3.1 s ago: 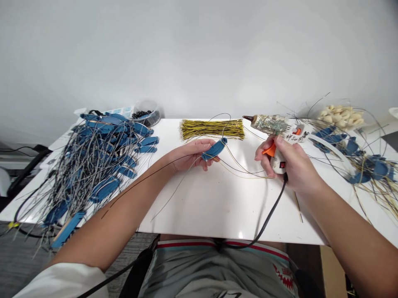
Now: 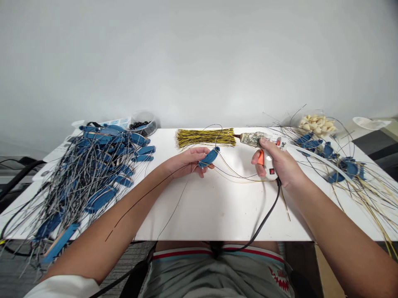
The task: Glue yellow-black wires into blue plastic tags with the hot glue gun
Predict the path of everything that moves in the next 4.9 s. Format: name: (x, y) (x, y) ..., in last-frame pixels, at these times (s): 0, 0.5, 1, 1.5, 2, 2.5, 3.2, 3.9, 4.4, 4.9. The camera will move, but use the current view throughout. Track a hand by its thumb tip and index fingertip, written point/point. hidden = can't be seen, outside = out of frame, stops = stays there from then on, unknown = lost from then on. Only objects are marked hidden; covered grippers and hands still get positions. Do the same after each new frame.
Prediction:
white hot glue gun with orange trigger: (264, 146) (263, 145) (259, 145) (253, 148) (250, 146) stops
blue plastic tag with attached wires: (210, 157) (211, 157) (211, 157) (214, 156) (222, 158) (222, 158) (224, 161) (224, 163) (224, 166) (221, 160)
left hand: (206, 156)/(211, 158) (206, 155)/(211, 157) (207, 155)/(211, 158) (210, 154)/(212, 158) (217, 158)/(218, 159) (218, 160)/(224, 155) (219, 162)/(224, 161) (219, 164)/(231, 165) (217, 165)/(232, 170) (215, 159)/(226, 164)
right hand: (260, 138)/(251, 156) (258, 137)/(250, 152) (258, 148)/(251, 146) (259, 147)/(264, 157) (227, 168)/(228, 169) (226, 174)/(229, 172) (226, 175)/(228, 178) (226, 178)/(229, 180) (227, 182)/(228, 186) (231, 173)/(234, 174)

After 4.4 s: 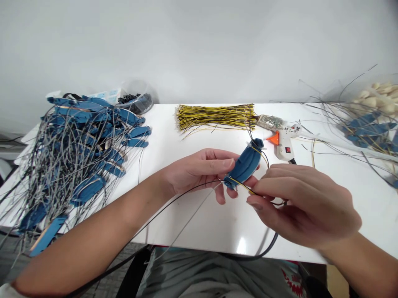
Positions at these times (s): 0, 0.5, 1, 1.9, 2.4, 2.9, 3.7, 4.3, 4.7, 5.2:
white hot glue gun with orange trigger: (280, 131) (280, 131) (283, 132) (357, 96) (278, 162) (269, 161) stops
blue plastic tag with attached wires: (246, 164) (240, 152) (223, 137) (223, 137) (225, 137) stops
left hand: (235, 162)/(257, 170) (231, 152)/(246, 158) (220, 136)/(227, 141) (221, 136)/(227, 143) (224, 139)/(231, 143) stops
right hand: (250, 192)/(254, 201) (257, 176)/(261, 178) (271, 141)/(293, 154) (314, 124)/(301, 129) (261, 175)/(256, 188) (255, 172)/(255, 184) (252, 169)/(259, 190) (252, 169)/(256, 187) stops

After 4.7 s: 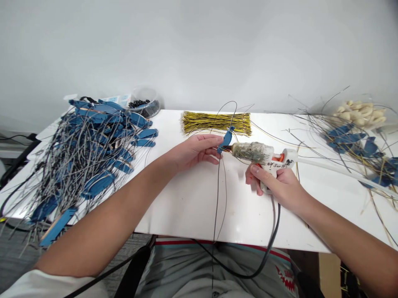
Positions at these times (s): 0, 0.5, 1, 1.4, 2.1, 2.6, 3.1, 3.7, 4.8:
white hot glue gun with orange trigger: (262, 158) (261, 159) (261, 160) (260, 160) (261, 161) (261, 161) (261, 159) (262, 159) (299, 133)
right hand: (250, 165)/(250, 181) (250, 166)/(249, 182) (250, 167)/(250, 182) (248, 168)/(248, 181) (248, 169)/(249, 181) (250, 169)/(250, 181) (250, 167)/(248, 180) (250, 166)/(249, 179) (286, 136)/(276, 155)

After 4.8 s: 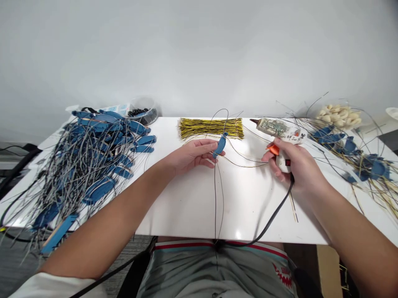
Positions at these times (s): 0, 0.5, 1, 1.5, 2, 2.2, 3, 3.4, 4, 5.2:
white hot glue gun with orange trigger: (281, 136) (273, 144) (268, 143) stops
blue plastic tag with attached wires: (220, 147) (219, 146) (223, 151) (220, 157) (218, 160) (218, 160) (218, 161) (219, 159) (213, 150) (210, 145)
left hand: (218, 145)/(222, 149) (218, 146)/(221, 149) (220, 149)/(225, 153) (221, 144)/(227, 155) (222, 146)/(227, 158) (222, 146)/(227, 158) (224, 147)/(227, 158) (223, 148)/(227, 158) (216, 139)/(221, 145) (212, 135)/(216, 140)
right hand: (272, 138)/(265, 156) (268, 148)/(265, 158) (251, 137)/(248, 141) (231, 152)/(231, 156) (228, 155)/(229, 160) (230, 154)/(231, 158) (229, 156)/(233, 162) (230, 155)/(232, 160) (251, 145)/(255, 156) (233, 167)/(241, 170)

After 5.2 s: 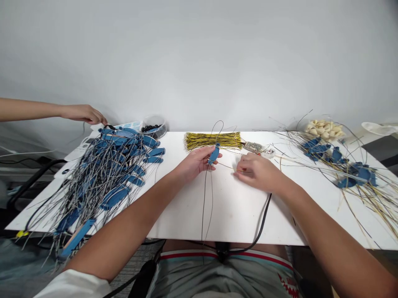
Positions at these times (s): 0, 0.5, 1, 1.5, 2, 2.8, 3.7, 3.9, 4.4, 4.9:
blue plastic tag with attached wires: (214, 155) (213, 153) (216, 155) (224, 160) (222, 163) (222, 163) (222, 164) (222, 164) (223, 162) (228, 156)
left hand: (216, 146)/(219, 151) (214, 145)/(217, 150) (218, 147)/(220, 152) (223, 153)/(227, 157) (222, 151)/(226, 158) unknown
right hand: (235, 174)/(241, 177) (241, 171)/(258, 178) (237, 171)/(240, 191) (224, 162)/(224, 178) (221, 167)/(224, 181) (221, 168)/(223, 181) (221, 169)/(224, 180) (221, 169)/(224, 180) (223, 166)/(225, 177) (228, 160)/(229, 171)

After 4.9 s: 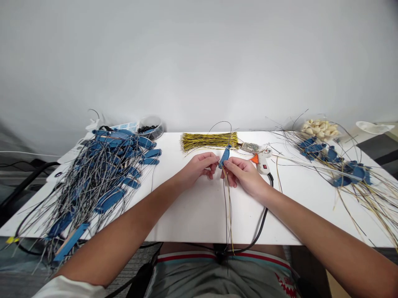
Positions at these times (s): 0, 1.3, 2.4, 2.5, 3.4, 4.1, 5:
left hand: (221, 158)/(215, 166) (222, 159)/(217, 166) (223, 162)/(228, 163) (223, 162)/(227, 164) (222, 160)/(226, 160) stops
right hand: (224, 161)/(225, 172) (225, 160)/(228, 171) (222, 165)/(224, 179) (222, 166)/(223, 179) (223, 168)/(221, 178) (224, 167)/(228, 178) (225, 172)/(224, 175)

